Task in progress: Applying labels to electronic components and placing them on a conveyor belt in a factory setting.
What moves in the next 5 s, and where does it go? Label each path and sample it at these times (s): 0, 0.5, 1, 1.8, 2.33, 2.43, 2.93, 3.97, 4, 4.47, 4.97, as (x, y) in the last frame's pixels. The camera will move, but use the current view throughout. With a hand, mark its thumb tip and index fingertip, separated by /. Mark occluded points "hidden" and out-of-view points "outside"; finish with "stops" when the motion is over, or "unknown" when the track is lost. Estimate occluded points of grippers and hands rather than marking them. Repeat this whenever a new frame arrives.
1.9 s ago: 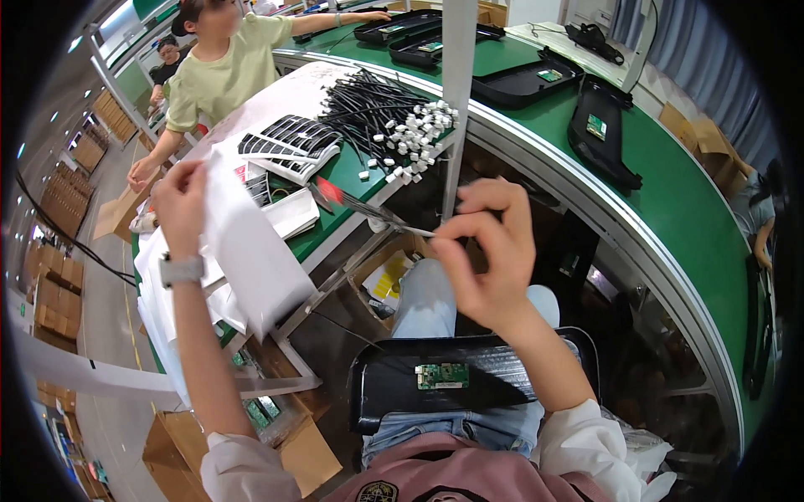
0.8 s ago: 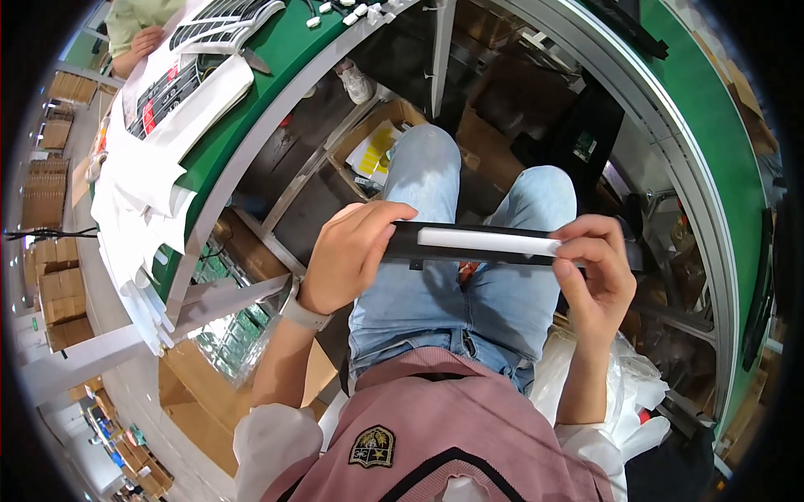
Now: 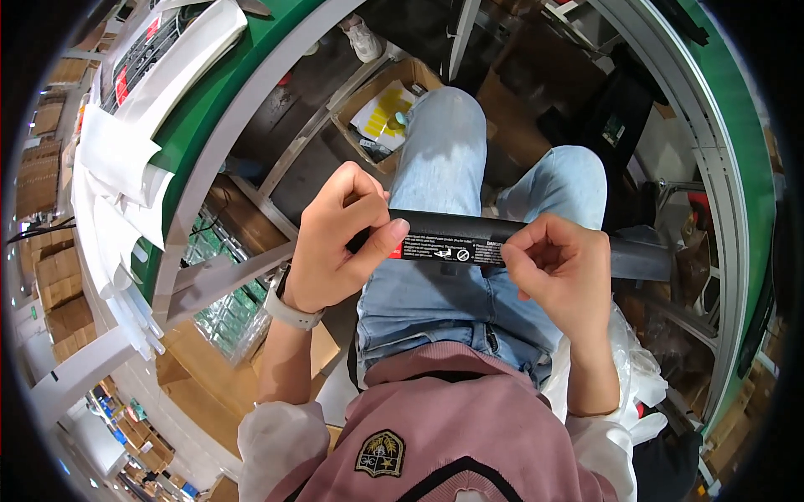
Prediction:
black plastic housing with circuit board: (496, 242) (489, 246) (493, 251) (509, 234) (513, 214) (505, 211) (512, 201) (542, 142) (547, 136) outside hidden
black and red warning label: (446, 250) (442, 253) (436, 258) (436, 236) (438, 213) (428, 212) (425, 184) hidden hidden hidden hidden
left hand: (400, 229)/(376, 230) (400, 236)/(378, 239) (394, 244)/(346, 242) (389, 217)/(358, 218) (378, 221)/(394, 181) (366, 219)/(381, 182) (359, 212)/(365, 174) (353, 194)/(359, 157) (353, 187)/(357, 158) outside unknown
right hand: (507, 250)/(514, 251) (504, 254)/(510, 257) (500, 257)/(508, 262) (510, 263)/(508, 213) outside outside (731, 106)/(737, 90) unknown

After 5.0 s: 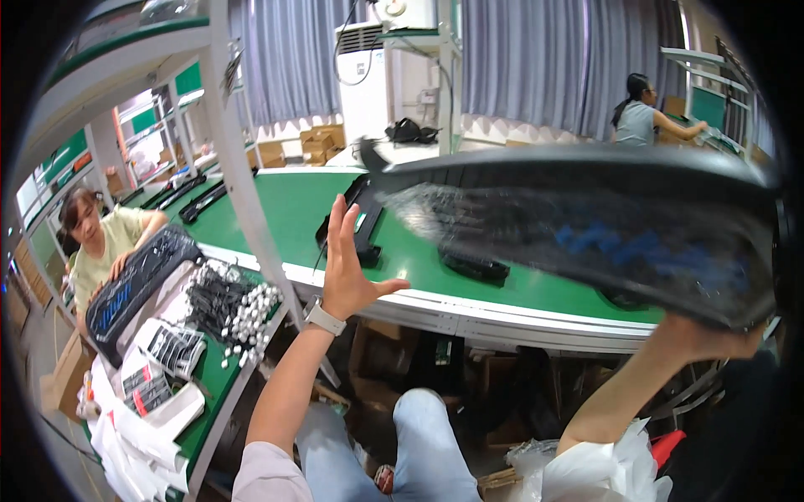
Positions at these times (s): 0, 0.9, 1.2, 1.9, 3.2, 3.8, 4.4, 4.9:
black plastic housing with circuit board: (578, 226) (396, 481) (401, 479) stops
black and red warning label: hidden hidden hidden hidden (219, 454) (220, 432) (207, 437) (381, 423)
sheet of warning labels: (150, 403) (150, 403) (150, 403) (177, 373) (221, 433) (213, 407) (169, 395) (152, 390)
left hand: (407, 280)/(356, 205) (311, 481)/(306, 474) (236, 476)/(224, 468) (182, 460)/(162, 456) (236, 443)/(217, 426) (216, 424)/(226, 403) (149, 390)/(153, 390) (248, 431)/(243, 423)
right hand: (767, 312)/(764, 270) (435, 450)/(439, 454) (247, 440)/(237, 433) (189, 359)/(185, 353) (243, 428)/(243, 418) (234, 408)/(232, 399) (237, 434)/(237, 431) (419, 443)/(396, 417)

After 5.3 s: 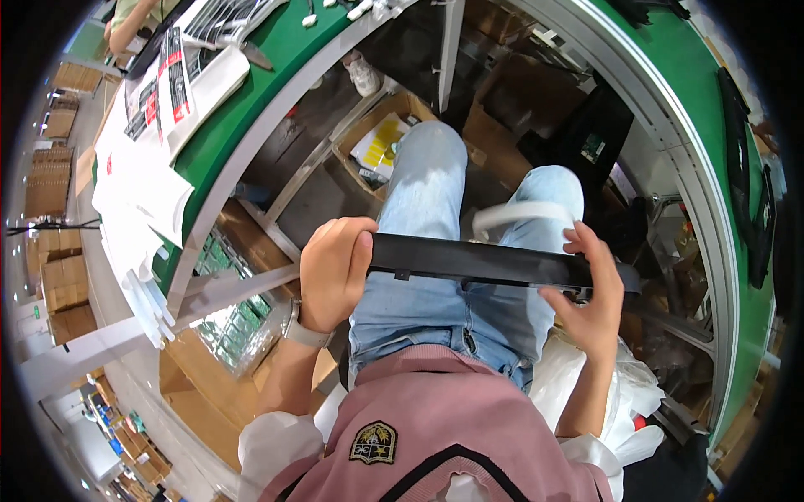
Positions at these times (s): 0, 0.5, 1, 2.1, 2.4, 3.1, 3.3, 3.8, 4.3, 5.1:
black plastic housing with circuit board: (687, 11) (687, 11) (687, 11) (687, 11) (687, 11) outside hidden hidden hidden (466, 266)
black plastic housing with circuit board: (484, 264) (470, 271) (461, 284) (470, 282) (504, 268) (431, 227) (414, 175) outside outside outside
black and red warning label: (521, 213) (401, 271) (397, 283) (398, 279) (389, 262) (324, 240) hidden hidden hidden hidden
left hand: (370, 237)/(373, 229) (342, 271)/(348, 270) (355, 269)/(338, 275) (354, 270)/(321, 282) (356, 252)/(337, 250) (300, 270)/(305, 246) (294, 259)/(301, 233) (467, 4)/outside unknown
right hand: (563, 274)/(576, 229) (461, 275)/(463, 275) (448, 285)/(457, 288) (468, 284)/(499, 278) (450, 297)/(430, 255) outside outside unknown

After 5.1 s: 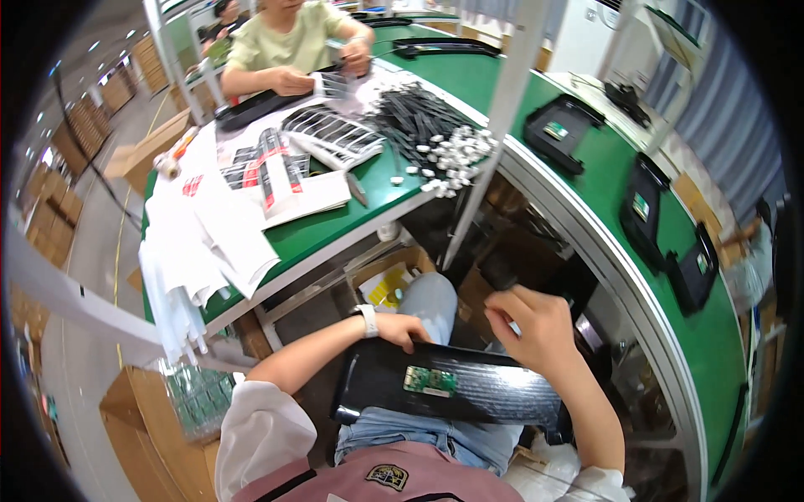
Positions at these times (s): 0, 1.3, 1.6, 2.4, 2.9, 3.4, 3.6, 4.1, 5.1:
black plastic housing with circuit board: (452, 387) (463, 383) (463, 383) (463, 383) (462, 363) (466, 363) (457, 363) (448, 370) (444, 376)
black and red warning label: hidden (385, 328) (387, 332) (463, 258) (515, 322) (429, 354) (420, 358) (411, 361) (408, 366)
sheet of warning labels: (276, 166) (396, 257) (407, 267) (293, 149) (283, 168) stops
left hand: (407, 356)/(438, 350) (389, 293)/(392, 267) (398, 302)/(402, 280) (302, 155)/(294, 155) (418, 299)/(407, 283) (379, 330)/(394, 332) (387, 344)/(386, 342) (382, 344)/(369, 346) (381, 354)/(348, 354)
right hand: (494, 315)/(495, 306) (412, 292)/(411, 269) (418, 303)/(423, 288) (505, 282)/(513, 268) (536, 363)/(542, 329) (477, 369)/(476, 366) (463, 366)/(463, 364) (447, 366)/(452, 368) (443, 371)/(449, 372)

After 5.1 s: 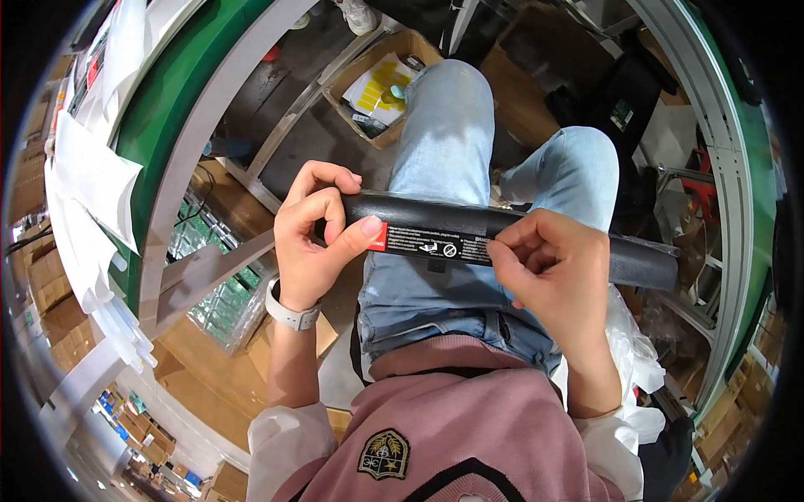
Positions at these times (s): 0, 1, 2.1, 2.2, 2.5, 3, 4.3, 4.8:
black plastic housing with circuit board: (492, 236) (540, 214) (498, 206) (498, 206) (499, 183) (520, 197) (613, 266) (556, 217)
black and red warning label: (433, 243) (429, 194) (420, 201) (416, 199) (404, 138) hidden hidden hidden
left hand: (381, 227)/(327, 241) (368, 168)/(354, 159) (385, 204)/(382, 159) (380, 209)/(383, 159) (359, 151)/(374, 129) (413, 137)/(409, 117) (605, 49)/(549, 68) (479, 200)/(508, 161)

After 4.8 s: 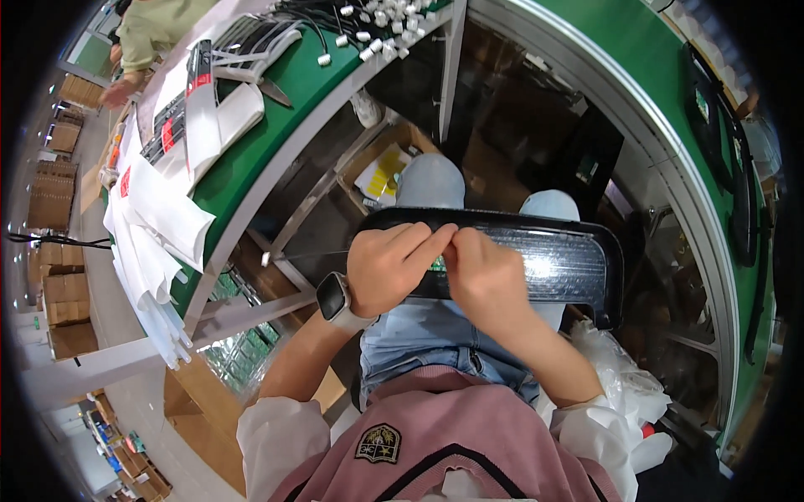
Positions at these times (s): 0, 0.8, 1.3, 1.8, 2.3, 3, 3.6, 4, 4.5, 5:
black plastic housing with circuit board: (487, 261) (486, 258) (492, 262) (681, 203) outside outside stops
black plastic housing with circuit board: (706, 113) (706, 113) (706, 113) (706, 113) (706, 113) (671, 39) (497, 261) (452, 291) (471, 290) (471, 290)
sheet of warning labels: (201, 100) (201, 100) (201, 100) (201, 100) (201, 100) (201, 100) (201, 100) (201, 102) (226, 114) (373, 172)
black cable with white connectors: (327, 255) (338, 226) (465, 85) outside outside outside hidden hidden hidden hidden
left hand: (430, 255)/(444, 227) (421, 258)/(425, 247) (403, 252)/(407, 239) (335, 241)/(332, 231) (413, 260)/(413, 252) (561, 159)/(554, 123) (364, 274)/(390, 234) (377, 273)/(381, 256) (196, 220)/(189, 194) (363, 208)/(368, 191)
right hand: (443, 245)/(461, 250) (470, 263)/(483, 242) (573, 233)/(574, 218) (699, 335)/(701, 325) (633, 14)/(638, 19) (663, 128)/(669, 118) (496, 409)/(478, 399) (213, 113)/(220, 60) (237, 149)/(231, 91) (386, 206)/(367, 187)

